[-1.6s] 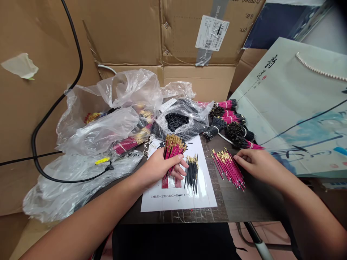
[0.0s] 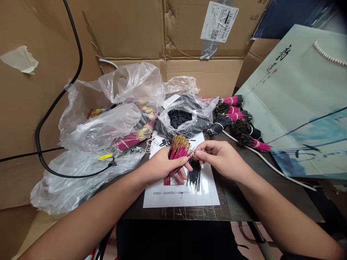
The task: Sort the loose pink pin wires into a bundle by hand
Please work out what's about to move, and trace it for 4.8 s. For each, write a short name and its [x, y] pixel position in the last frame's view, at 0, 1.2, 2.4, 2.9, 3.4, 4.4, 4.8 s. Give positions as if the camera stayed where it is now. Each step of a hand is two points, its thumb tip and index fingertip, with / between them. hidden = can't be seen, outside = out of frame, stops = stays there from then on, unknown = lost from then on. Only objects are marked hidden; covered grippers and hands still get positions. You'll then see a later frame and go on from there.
bundle of pink gold-tipped pin wires: [178, 148] [182, 152] [178, 145] [179, 145] [178, 146] [183, 154] [180, 150]
left hand: [193, 157]/[190, 168] [194, 162]/[187, 170] [190, 156]/[185, 163] [190, 155]/[185, 162] [191, 157]/[186, 167] [195, 168]/[186, 175] [192, 159]/[189, 172]

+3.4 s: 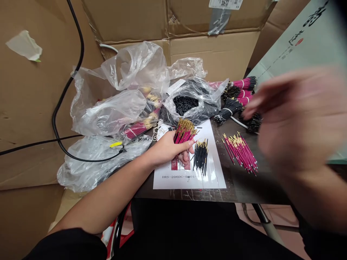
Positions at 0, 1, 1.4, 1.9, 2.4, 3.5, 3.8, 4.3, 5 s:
bundle of pink gold-tipped pin wires: [184, 132] [189, 140] [186, 136] [186, 135] [186, 136] [184, 134] [184, 133] [185, 134] [188, 137]
few pink pin wires: hidden hidden [199, 145] [199, 145] [197, 144] [254, 155] [243, 149] hidden hidden
left hand: [197, 143]/[192, 152] [202, 153]/[192, 160] [199, 144]/[195, 157] [198, 145]/[195, 156] [201, 147]/[194, 153] [198, 142]/[193, 152] [197, 143]/[192, 152] [200, 143]/[194, 153] [201, 148]/[198, 158]
right hand: [247, 108]/[233, 106] [201, 143]/[198, 141] [202, 142]/[200, 143] [202, 143]/[200, 143] [198, 145]/[196, 141] [252, 145]/[263, 148] [243, 140]/[248, 143] [233, 143]/[235, 139] [206, 146]/[207, 146]

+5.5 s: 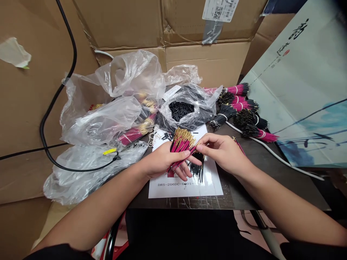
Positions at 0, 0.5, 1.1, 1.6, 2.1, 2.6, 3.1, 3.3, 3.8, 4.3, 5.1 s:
single black pin wire: hidden [193, 147] [239, 146] hidden hidden hidden hidden hidden hidden hidden hidden
left hand: [196, 152]/[199, 154] [195, 150]/[194, 160] [195, 150]/[192, 159] [196, 153]/[195, 160] [197, 153]/[195, 162] [195, 153]/[195, 163] [196, 155]/[197, 164] [196, 156]/[198, 165] [196, 155]/[197, 168] stops
right hand: [196, 147]/[197, 148] [200, 145]/[200, 148] [243, 130]/[247, 139] [201, 143]/[200, 146] [196, 145]/[194, 143] [198, 144]/[197, 142] [197, 146]/[195, 143] [197, 146]/[195, 143] [196, 149]/[195, 146] [195, 149]/[196, 147] [196, 148]/[195, 149]

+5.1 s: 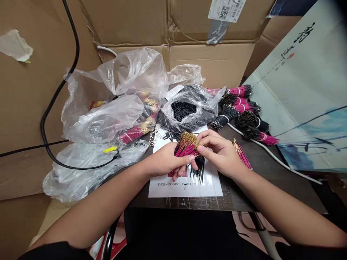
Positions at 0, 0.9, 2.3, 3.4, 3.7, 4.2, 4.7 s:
left hand: [199, 157]/[196, 168] [194, 152]/[193, 166] [198, 160]/[196, 168] [197, 159]/[196, 171] [196, 156]/[197, 169] [197, 154]/[196, 166] [199, 158]/[196, 166]
right hand: [198, 149]/[197, 150] [205, 149]/[201, 150] [207, 151]/[205, 153] [235, 131]/[235, 135] [207, 143]/[204, 145] [203, 149]/[200, 146] [202, 147]/[201, 148]

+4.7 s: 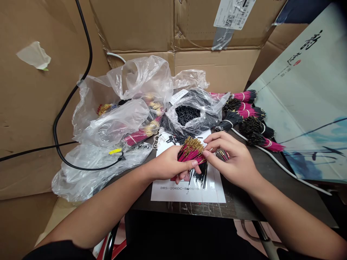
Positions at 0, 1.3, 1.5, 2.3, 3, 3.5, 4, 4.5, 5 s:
left hand: [203, 163]/[199, 171] [203, 165]/[200, 175] [202, 162]/[201, 174] [198, 156]/[200, 169] [201, 160]/[199, 170] [197, 158]/[201, 173] [199, 160]/[202, 175] stops
right hand: [206, 152]/[205, 153] [199, 149]/[200, 153] [201, 149]/[200, 153] [208, 149]/[207, 151] [223, 144]/[223, 146] [209, 155]/[209, 159] [208, 155]/[202, 147] [204, 155]/[201, 145] [205, 155]/[203, 154]

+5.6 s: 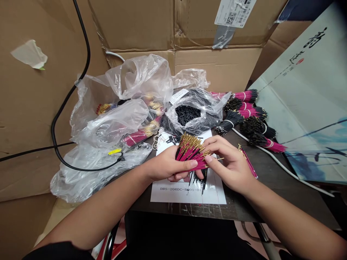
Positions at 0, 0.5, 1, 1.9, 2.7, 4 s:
bundle of pink gold-tipped pin wires: [190, 151] [191, 152] [191, 153] [191, 152] [192, 153] [184, 146]
left hand: [200, 163]/[201, 176] [200, 164]/[201, 177] [201, 166]/[202, 179] [201, 164]/[202, 176] [204, 167]/[195, 174] [195, 154]/[187, 164]
right hand: [205, 157]/[202, 156] [206, 155]/[203, 157] [205, 157]/[205, 159] [205, 156]/[204, 158] [201, 172]/[207, 163] [209, 150]/[214, 156]

